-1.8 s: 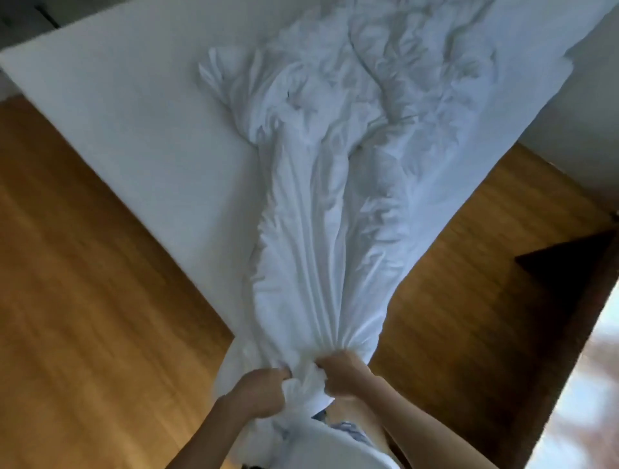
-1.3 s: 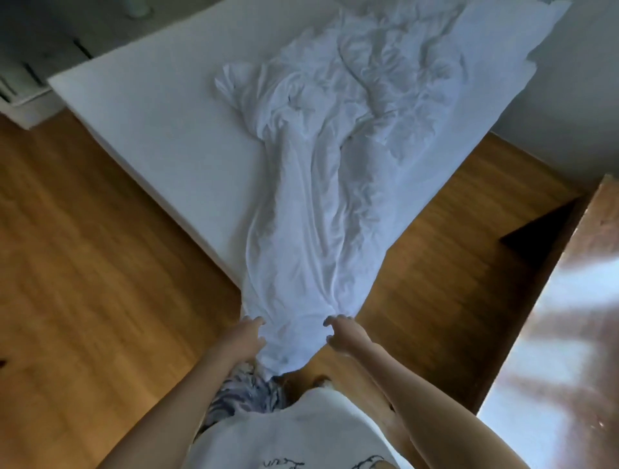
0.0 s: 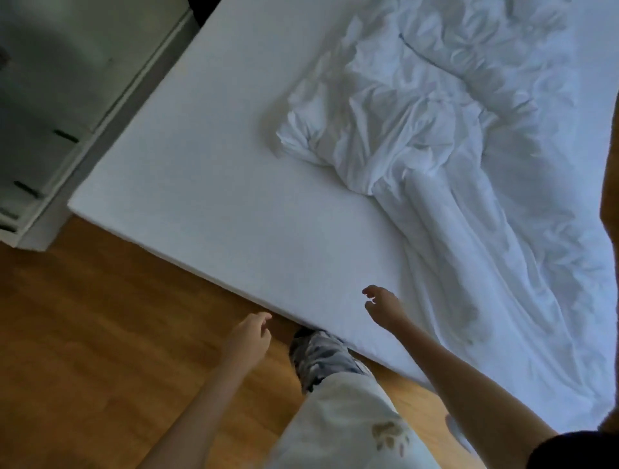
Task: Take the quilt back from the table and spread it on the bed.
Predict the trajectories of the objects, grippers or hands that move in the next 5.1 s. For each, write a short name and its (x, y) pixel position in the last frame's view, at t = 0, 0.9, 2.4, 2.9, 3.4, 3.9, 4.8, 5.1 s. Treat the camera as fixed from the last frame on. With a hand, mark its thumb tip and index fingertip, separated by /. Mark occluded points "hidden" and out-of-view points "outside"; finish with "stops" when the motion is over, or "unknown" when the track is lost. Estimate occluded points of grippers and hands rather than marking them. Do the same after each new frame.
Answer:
white quilt: (464, 164) (394, 146) (392, 129) (377, 164) (371, 188) (323, 149) (200, 145) (368, 203)
left hand: (265, 325)/(269, 310) (310, 167)/(310, 152) (207, 181)/(204, 179) (238, 204)/(226, 193) (258, 202)/(254, 202) (136, 151)/(148, 148) (3, 173)/(8, 167) (7, 158)/(19, 153)
right hand: (368, 304)/(362, 294) (342, 159)/(369, 158) (268, 136)/(285, 143) (267, 222)/(282, 196) (290, 217)/(300, 207) (222, 185)/(230, 184) (75, 226)/(96, 222) (69, 201)/(89, 201)

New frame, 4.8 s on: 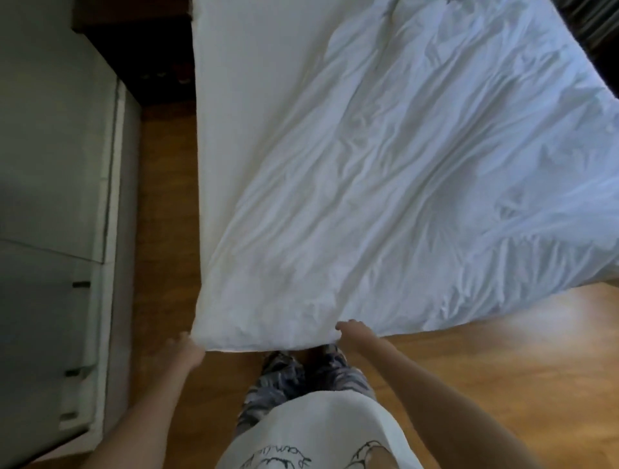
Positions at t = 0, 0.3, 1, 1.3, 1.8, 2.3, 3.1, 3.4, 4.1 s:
white quilt: (416, 184) (423, 181) (423, 181) (423, 181) (423, 181) (423, 181) (423, 181) (423, 181) (373, 47)
left hand: (198, 343)/(183, 336) (205, 321)/(196, 309) (6, 292)/(17, 281) (27, 218)/(40, 210) (54, 68)/(62, 68) outside outside (328, 16)/(345, 7) (347, 25)/(352, 26)
right hand: (340, 339)/(336, 324) (322, 317)/(323, 307) (115, 291)/(126, 277) (118, 230)/(130, 220) (104, 66)/(123, 70) (161, 3)/(177, 13) (291, 16)/(305, 17) (322, 28)/(346, 22) (346, 38)/(350, 43)

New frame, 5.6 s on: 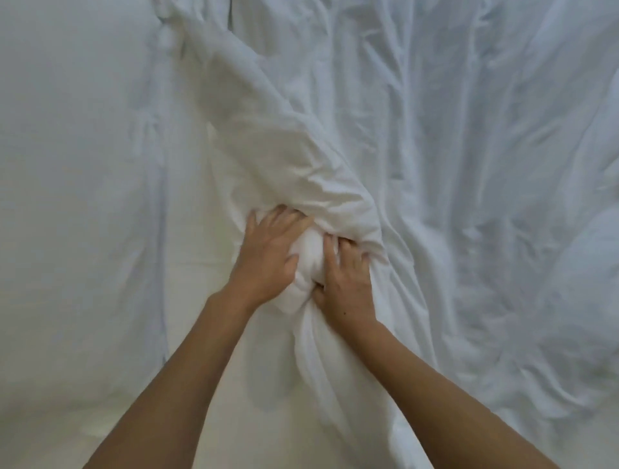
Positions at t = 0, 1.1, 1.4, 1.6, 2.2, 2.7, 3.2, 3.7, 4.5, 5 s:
white quilt: (426, 193) (503, 257) (462, 189) (462, 189) (462, 189) outside outside outside outside outside
left hand: (294, 255)/(304, 215) outside outside outside (517, 428)/(494, 377) (495, 386)/(482, 370) outside outside/(594, 419) outside outside
right hand: (321, 286)/(331, 237) outside outside outside outside outside outside outside outside outside

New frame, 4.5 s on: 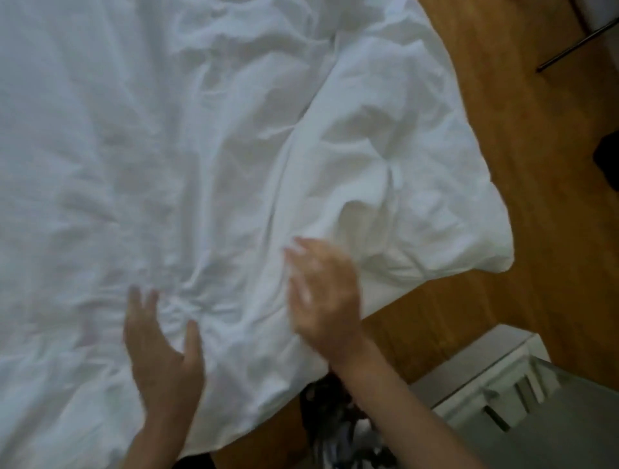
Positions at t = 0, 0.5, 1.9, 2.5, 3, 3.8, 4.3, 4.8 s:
white quilt: (232, 184) (329, 150) outside outside outside outside hidden outside
left hand: (189, 322)/(151, 292) (355, 232)/(346, 220) outside outside outside outside unknown
right hand: (296, 271)/(294, 240) (441, 234)/(429, 204) outside outside outside outside unknown

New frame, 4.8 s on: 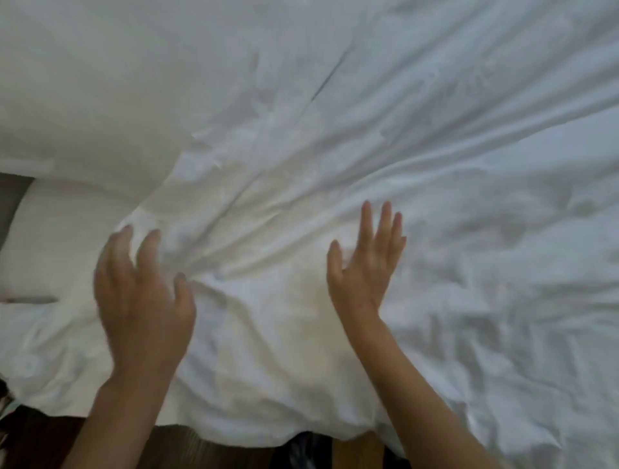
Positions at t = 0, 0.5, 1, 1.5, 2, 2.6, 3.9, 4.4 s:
white quilt: (397, 222) (410, 235) (580, 300) outside outside outside outside (520, 165)
left hand: (168, 271)/(142, 233) (241, 285)/(220, 256) (502, 309)/(497, 275) outside outside outside outside outside
right hand: (338, 248)/(370, 207) (261, 381)/(260, 341) (590, 322)/(598, 303) outside outside outside outside outside

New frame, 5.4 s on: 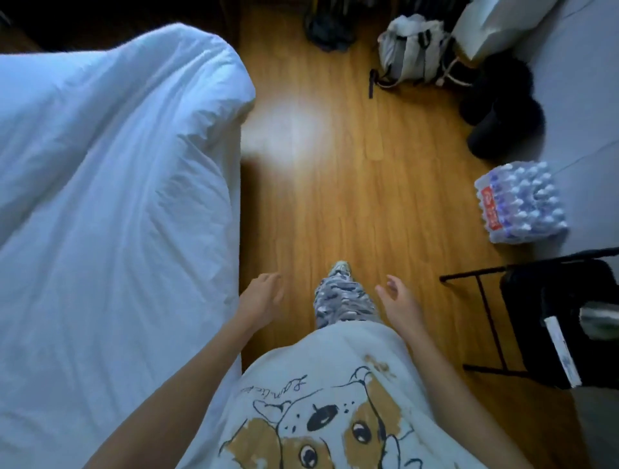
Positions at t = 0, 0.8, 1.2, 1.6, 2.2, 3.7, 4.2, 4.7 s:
white quilt: (106, 242) (106, 242) (106, 242) (106, 242) (183, 104) (82, 244) stops
left hand: (283, 286)/(280, 271) (186, 96)/(178, 96) (158, 73)/(148, 82) (221, 57)/(220, 73) (222, 89)/(228, 101) outside outside (6, 19)/(13, 34)
right hand: (378, 285)/(387, 276) (227, 43)/(226, 37) (178, 6)/(168, 8) outside/(164, 2) (221, 66)/(205, 77) outside outside outside

